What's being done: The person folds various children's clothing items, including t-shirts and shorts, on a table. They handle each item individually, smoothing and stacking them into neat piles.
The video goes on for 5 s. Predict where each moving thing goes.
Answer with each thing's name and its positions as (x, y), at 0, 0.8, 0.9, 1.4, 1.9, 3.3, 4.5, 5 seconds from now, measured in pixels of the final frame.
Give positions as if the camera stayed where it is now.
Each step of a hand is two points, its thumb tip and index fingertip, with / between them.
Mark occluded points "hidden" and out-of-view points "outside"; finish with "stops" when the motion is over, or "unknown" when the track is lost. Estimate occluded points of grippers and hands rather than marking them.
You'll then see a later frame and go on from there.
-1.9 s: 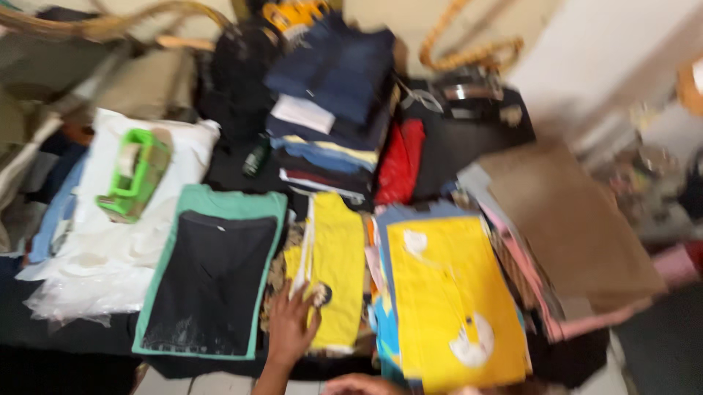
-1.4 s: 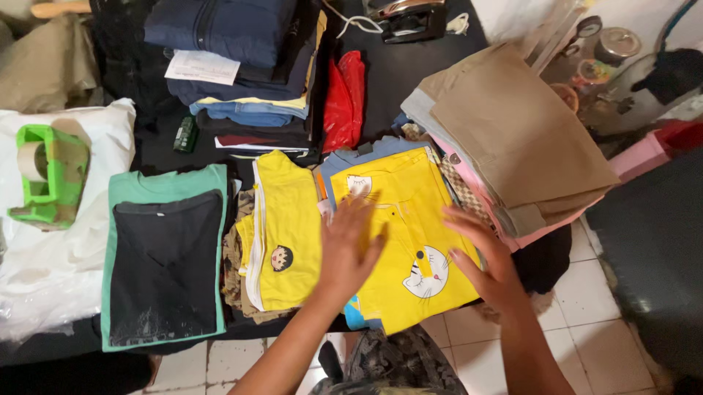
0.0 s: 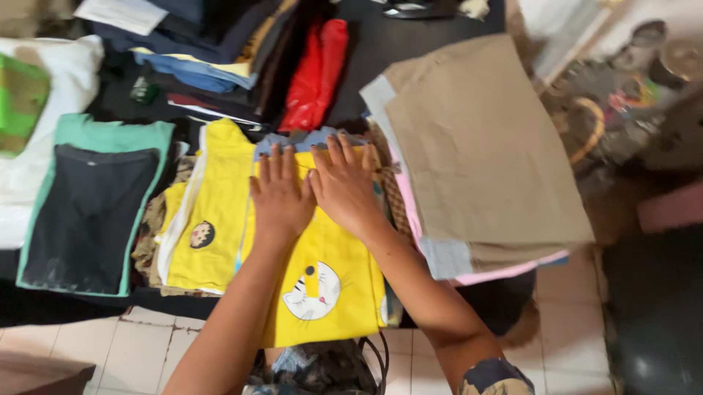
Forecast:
yellow shirt with cat print: (324, 255) (324, 255) (324, 255) (324, 255) (324, 255) (324, 255) (293, 258) (306, 229)
left hand: (311, 177)/(286, 149) (316, 178)/(291, 150) (317, 181)/(293, 153) (321, 185)/(300, 156) (318, 181)/(300, 156) (302, 353)/(284, 314) (257, 350)/(254, 340) (256, 354)/(250, 335)
right hand: (311, 172)/(313, 147) (322, 175)/(310, 149) (322, 177)/(311, 152) (324, 179)/(313, 156) (326, 179)/(311, 155) (329, 208)/(325, 175) (310, 343)/(285, 312) (341, 308)/(337, 278)

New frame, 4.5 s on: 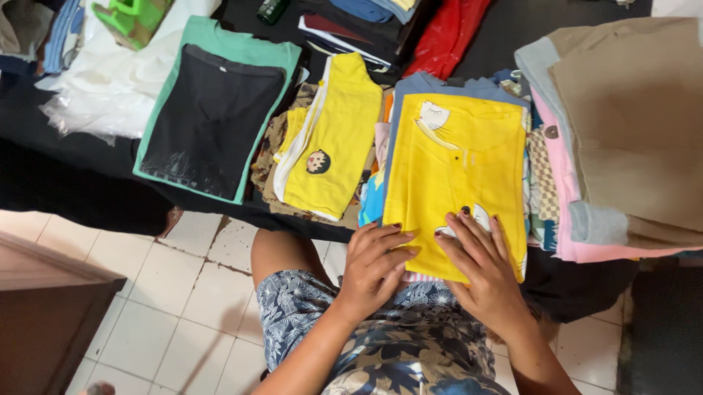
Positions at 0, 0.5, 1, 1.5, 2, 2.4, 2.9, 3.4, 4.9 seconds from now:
yellow shirt with cat print: (458, 187) (468, 164) (457, 196) (424, 234) (394, 251) (310, 279) (302, 204) (328, 139) (320, 143)
left hand: (403, 264)/(411, 253) (398, 268)/(401, 248) (361, 240)/(384, 210) (368, 250)/(380, 224) (355, 269)/(362, 228) (279, 294)/(285, 252) (239, 186)/(246, 149) (294, 138)/(277, 105) (286, 214)/(269, 198)
right hand: (445, 274)/(438, 236) (498, 245)/(495, 217) (453, 278)/(450, 249) (431, 331)/(406, 300) (450, 329)/(439, 288) (394, 306)/(378, 245) (357, 207)/(360, 156) (355, 161)/(366, 130) (411, 270)/(402, 224)

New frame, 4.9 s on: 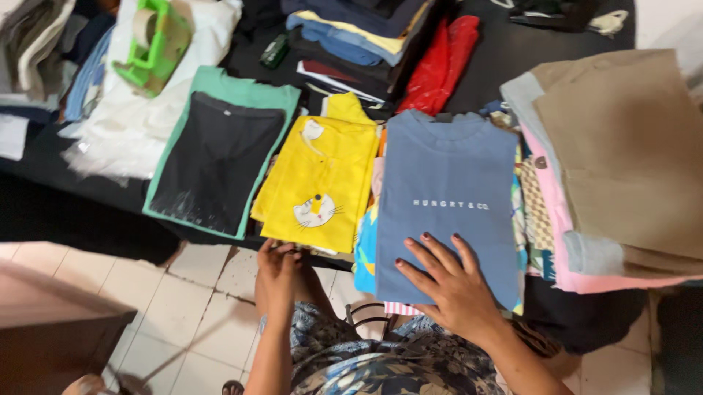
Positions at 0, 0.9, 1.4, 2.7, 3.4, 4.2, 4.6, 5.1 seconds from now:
blue Hungry & Co. t-shirt: (450, 208) (450, 208) (450, 208) (505, 194) (483, 193) (444, 203) stops
left hand: (290, 255)/(274, 240) (358, 279)/(328, 241) (361, 281)/(328, 241) (424, 294)/(418, 253) (445, 255)/(437, 217) (401, 273)/(399, 240) (400, 262)/(403, 227) (399, 265)/(400, 225)
right hand: (412, 307)/(399, 262) (420, 301)/(405, 263) (418, 300)/(403, 263) (572, 232)/(549, 205) (533, 251)/(518, 239) (519, 271)/(516, 255) (524, 278)/(517, 276) (524, 272)/(511, 247)

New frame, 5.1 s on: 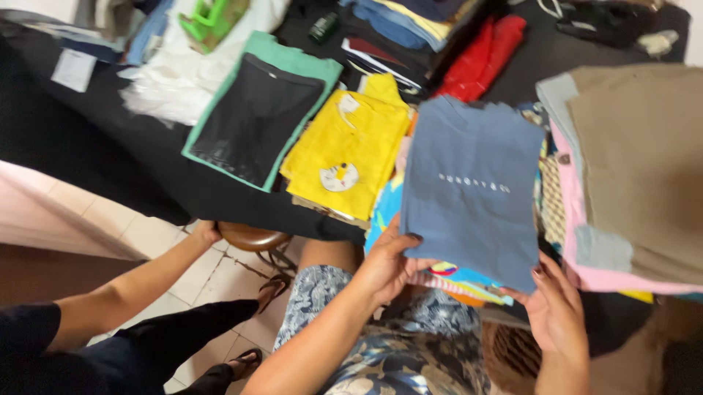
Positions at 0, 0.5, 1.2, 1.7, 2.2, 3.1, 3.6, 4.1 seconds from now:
blue Hungry & Co. t-shirt: (472, 192) (481, 200) (460, 169) (624, 214) (682, 187) (680, 175) stops
left hand: (416, 241)/(423, 205) (421, 243)/(428, 200) (355, 213)/(367, 148) (493, 227)/(514, 158) (593, 217)/(607, 180) (478, 244)/(492, 211) (450, 274)/(475, 221) (469, 282)/(488, 223)
right hand: (536, 272)/(527, 248) (559, 219)/(547, 205) (565, 149)/(561, 134) outside outside outside (507, 282)/(534, 260) (537, 265)/(539, 259)

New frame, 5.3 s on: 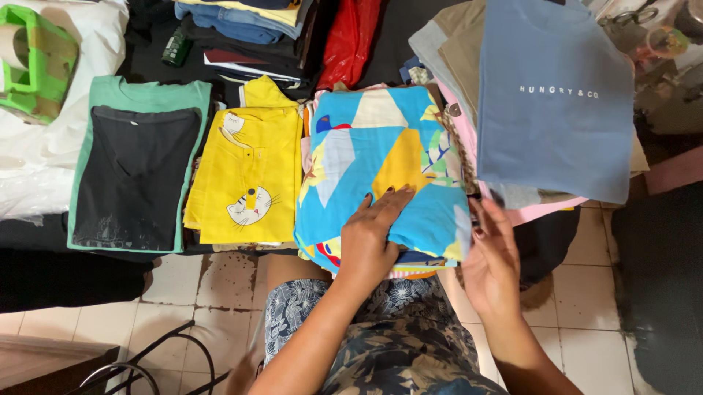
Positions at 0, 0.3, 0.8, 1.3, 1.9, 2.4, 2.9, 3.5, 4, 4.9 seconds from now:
turquoise patterned dress: (382, 178) (380, 180) (378, 179) (368, 182) (278, 335) (314, 170) (364, 230) (376, 230) (377, 226) (367, 217)
left hand: (388, 237)/(411, 192) (386, 247)/(417, 205) (400, 271)/(389, 221) (370, 247)/(352, 197) (214, 231)/(271, 197) (203, 129)/(279, 93) (228, 246)/(278, 215) (271, 223)/(242, 202) (410, 168)/(381, 134) (411, 286)/(405, 229)
right hand: (481, 235)/(484, 202) (471, 212)/(451, 200) (459, 194)/(458, 160) (415, 155)/(417, 90) outside (533, 281)/(442, 268) (443, 314)/(404, 302) (445, 316)/(407, 307) (442, 315)/(406, 304) (438, 315)/(407, 305)

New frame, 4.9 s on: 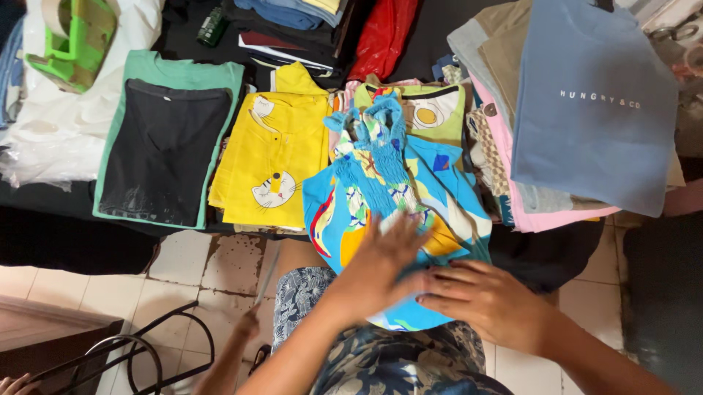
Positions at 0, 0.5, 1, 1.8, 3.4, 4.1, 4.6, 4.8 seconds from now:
turquoise patterned dress: (395, 208) (392, 208) (396, 210) (389, 204) (185, 49) (308, 176) (290, 156) (378, 170)
left hand: (432, 281)/(431, 225) (398, 307)/(415, 258) (397, 310)/(415, 258) (403, 300)/(405, 260) (92, 122)/(80, 80) (338, 257)/(342, 211) (188, 128)/(174, 107) (223, 56)/(207, 33)
right hand: (455, 313)/(425, 300) (462, 196)/(457, 167) (451, 151)/(446, 127) (428, 296)/(403, 251) outside (415, 130)/(371, 154) (438, 124)/(402, 102) (545, 179)/(513, 153)

